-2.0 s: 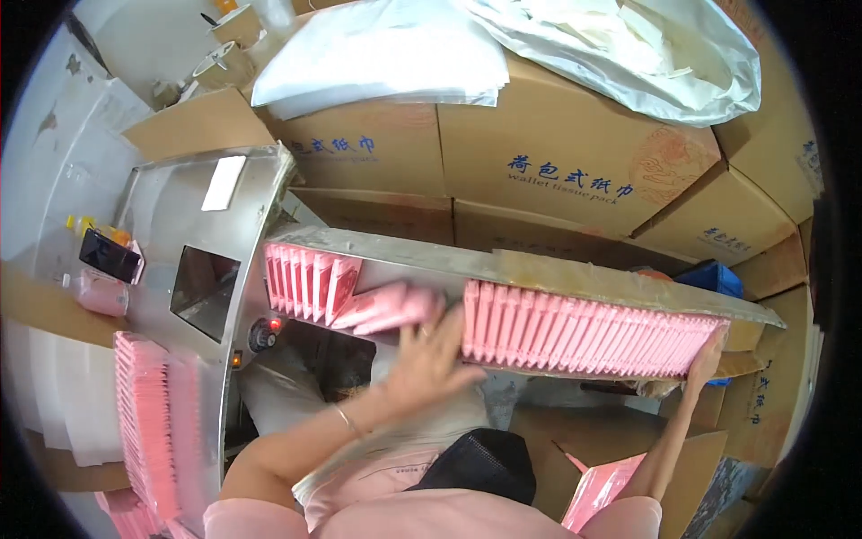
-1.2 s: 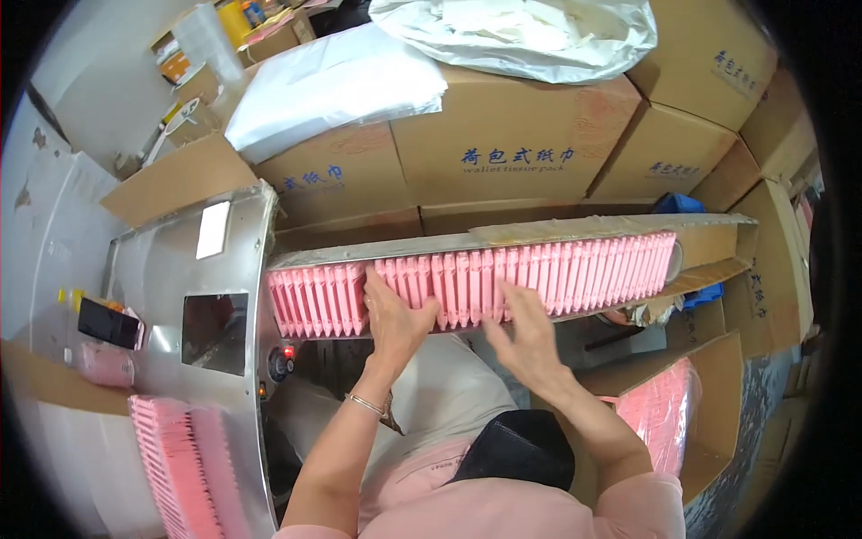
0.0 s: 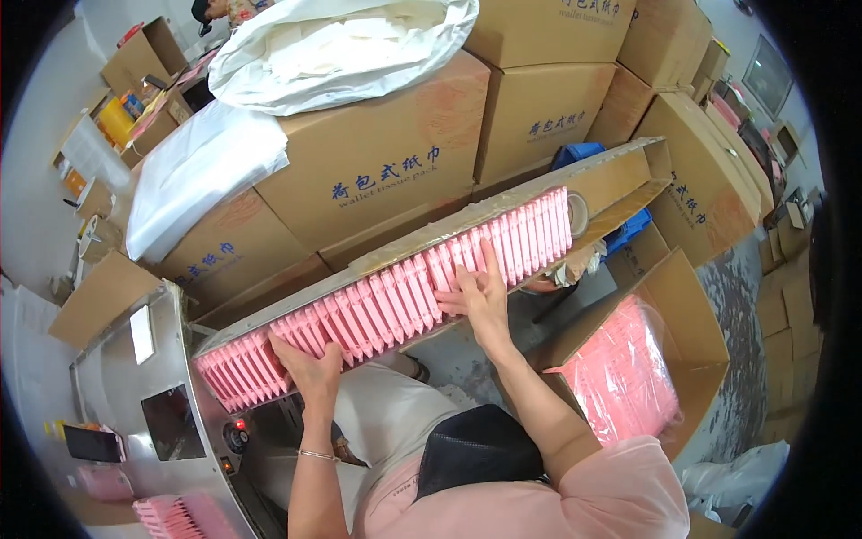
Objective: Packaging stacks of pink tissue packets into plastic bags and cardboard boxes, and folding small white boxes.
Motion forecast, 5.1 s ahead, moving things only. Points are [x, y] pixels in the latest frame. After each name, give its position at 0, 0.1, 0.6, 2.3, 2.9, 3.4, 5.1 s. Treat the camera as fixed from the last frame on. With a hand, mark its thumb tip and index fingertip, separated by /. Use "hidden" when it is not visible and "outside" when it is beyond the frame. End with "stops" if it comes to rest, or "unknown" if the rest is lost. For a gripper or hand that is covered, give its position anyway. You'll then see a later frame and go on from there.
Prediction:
long row of pink tissue packets: [384, 307] [384, 308] [400, 298] [267, 520] outside outside outside
clear plastic bag of pink packets: [172, 519] [172, 519] [172, 519] [172, 519] hidden outside outside
right hand: [462, 271]/[484, 246] [462, 273]/[482, 247] [483, 282]/[480, 259] [296, 465]/[257, 378] [228, 538]/[198, 491] [201, 507]/[188, 481] unknown

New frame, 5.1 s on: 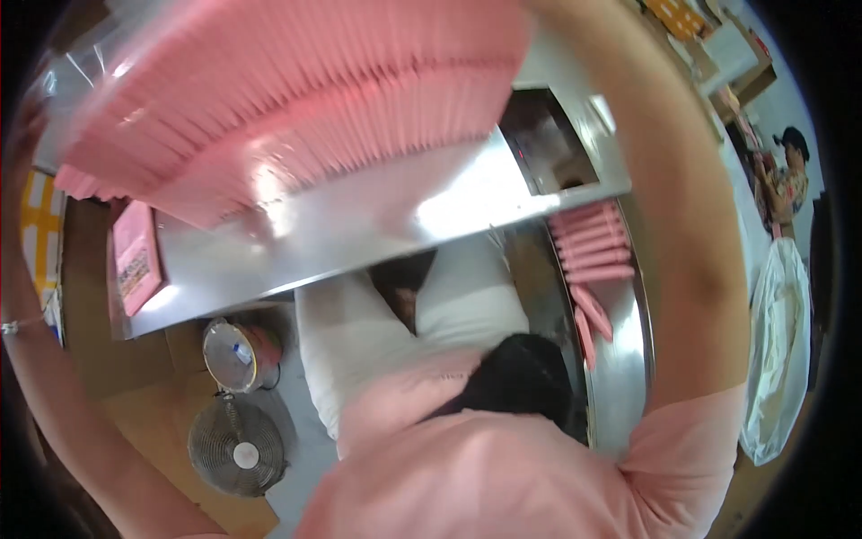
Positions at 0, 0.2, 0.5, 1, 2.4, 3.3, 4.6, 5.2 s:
long row of pink tissue packets: [296, 61] [307, 70] [301, 73] [299, 69] outside outside outside outside
clear plastic bag of pink packets: [310, 108] [319, 106] [300, 89] [297, 78] outside [444, 536] outside [439, 534]
open cardboard box of bagged pink packets: hidden hidden hidden hidden outside outside outside [430, 530]
roll of tape: hidden hidden hidden hidden [607, 529] [607, 529] [614, 388] [610, 382]
small bunch of pink tissue packets: hidden hidden hidden hidden [615, 509] [615, 509] [612, 348] [605, 336]
right hand: outside [296, 14]/outside [276, 32]/outside [292, 51]/[309, 18] unknown

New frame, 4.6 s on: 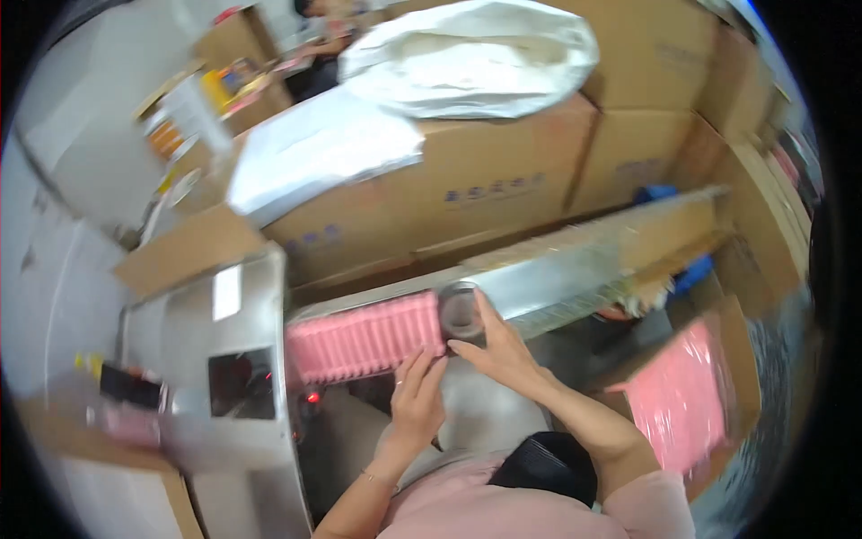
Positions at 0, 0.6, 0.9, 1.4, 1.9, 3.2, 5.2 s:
long row of pink tissue packets: [694, 391] [685, 379] [705, 377] [701, 398] [703, 398] hidden hidden
clear plastic bag of pink packets: [676, 398] [659, 400] [677, 402] [674, 419] [677, 420] hidden hidden
open cardboard box of bagged pink packets: [680, 398] [660, 398] [677, 402] [670, 422] [678, 423] hidden hidden
thin pad of white tissues: hidden hidden hidden hidden hidden [205, 312] [226, 301]
left hand: [428, 379]/[436, 358] [608, 388]/[602, 353] [614, 383]/[621, 356] [621, 395]/[634, 370] [622, 400]/[632, 371] outside unknown
right hand: [456, 346]/[479, 292] [692, 467]/[692, 475] [682, 491]/[678, 502] [669, 512]/[669, 519] [680, 500]/[678, 508] [281, 336]/[279, 331] [238, 330]/[222, 322]

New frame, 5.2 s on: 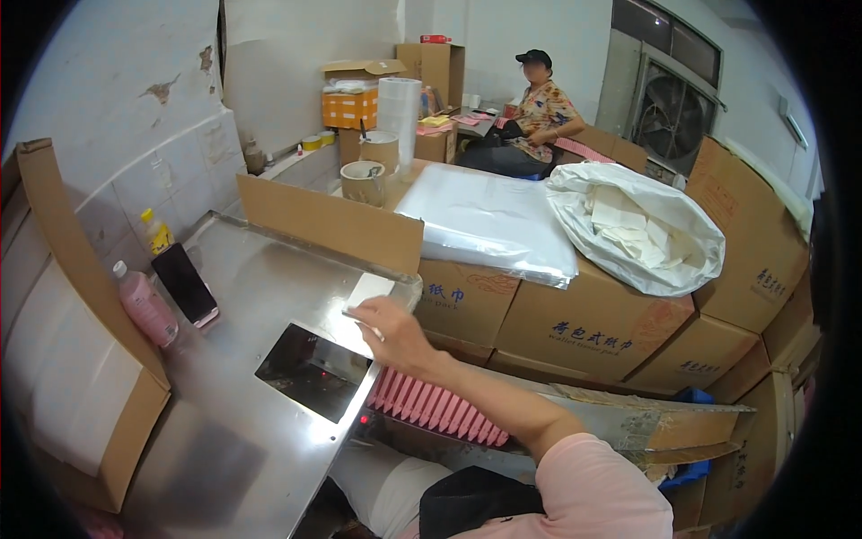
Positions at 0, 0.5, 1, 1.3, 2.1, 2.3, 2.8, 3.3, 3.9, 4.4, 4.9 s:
stack of white folded tissues: [74, 379] [74, 379] [74, 379] [74, 379] [74, 379] [74, 379] [74, 379] [74, 375] [74, 373] [76, 374] [96, 449]
right hand: [362, 325]/[355, 308] [375, 313]/[369, 290] [406, 254]/[417, 220] [349, 308]/[337, 287] [360, 314]/[355, 288] [301, 350]/[286, 322] [114, 362]/[110, 313] [83, 333]/[99, 287] [89, 340]/[95, 296] [92, 344]/[88, 301] [124, 402]/[105, 349]

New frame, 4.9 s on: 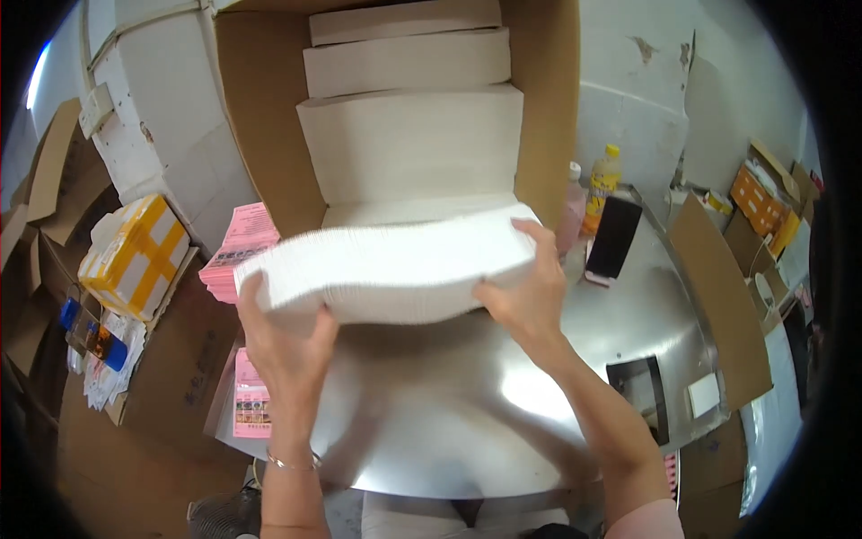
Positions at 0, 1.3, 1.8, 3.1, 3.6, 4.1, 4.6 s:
stack of white folded tissues: [393, 267] [484, 349] [481, 350] [460, 349] [449, 342] [448, 332] [443, 324]
left hand: [326, 308]/[266, 274] [420, 400]/[391, 371] [403, 400]/[371, 364] [347, 361]/[336, 342] [387, 358]/[359, 329] [441, 335]/[370, 304] unknown
right hand: [493, 277]/[526, 223] [563, 379]/[584, 347] [561, 376]/[586, 343] [585, 325]/[587, 322] [516, 373]/[543, 317] [500, 369]/[517, 326] [476, 362]/[505, 322]

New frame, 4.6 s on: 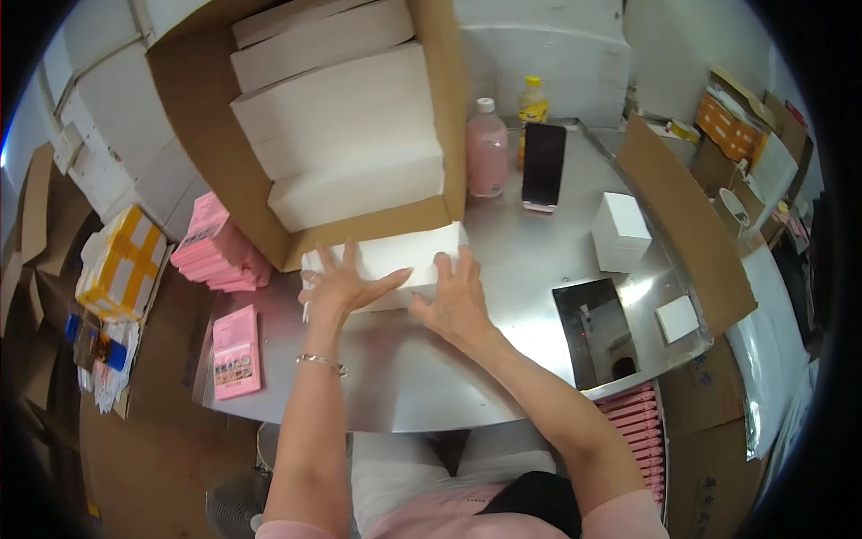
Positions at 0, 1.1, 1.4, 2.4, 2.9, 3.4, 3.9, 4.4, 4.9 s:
stack of white folded tissues: [387, 269] [408, 274] [409, 277] [399, 291] [480, 236] [559, 221] [610, 188] stops
stack of white folded tissues: [621, 232] [621, 232] [621, 232] [621, 232] [621, 232] [660, 277] [656, 283] [652, 264] [652, 264]
stack of white folded tissues: hidden [586, 215] [586, 215] [586, 215] [586, 215] [633, 252] [647, 242] [638, 228] [638, 228]
stack of white folded tissues: hidden hidden hidden [475, 251] [540, 211] [598, 237] [629, 214] [623, 205] [623, 205]
thin pad of white tissues: [676, 318] [676, 318] [676, 318] [676, 318] [676, 318] [676, 318] [676, 318] [664, 329] [659, 337]
right hand: [417, 299]/[437, 257] [448, 314]/[463, 262] [446, 282]/[459, 255] [482, 291]/[496, 250] [559, 248]/[563, 221] [681, 283]/[669, 274] [674, 303]/[664, 288] [628, 348]/[653, 338] [640, 343]/[648, 331]

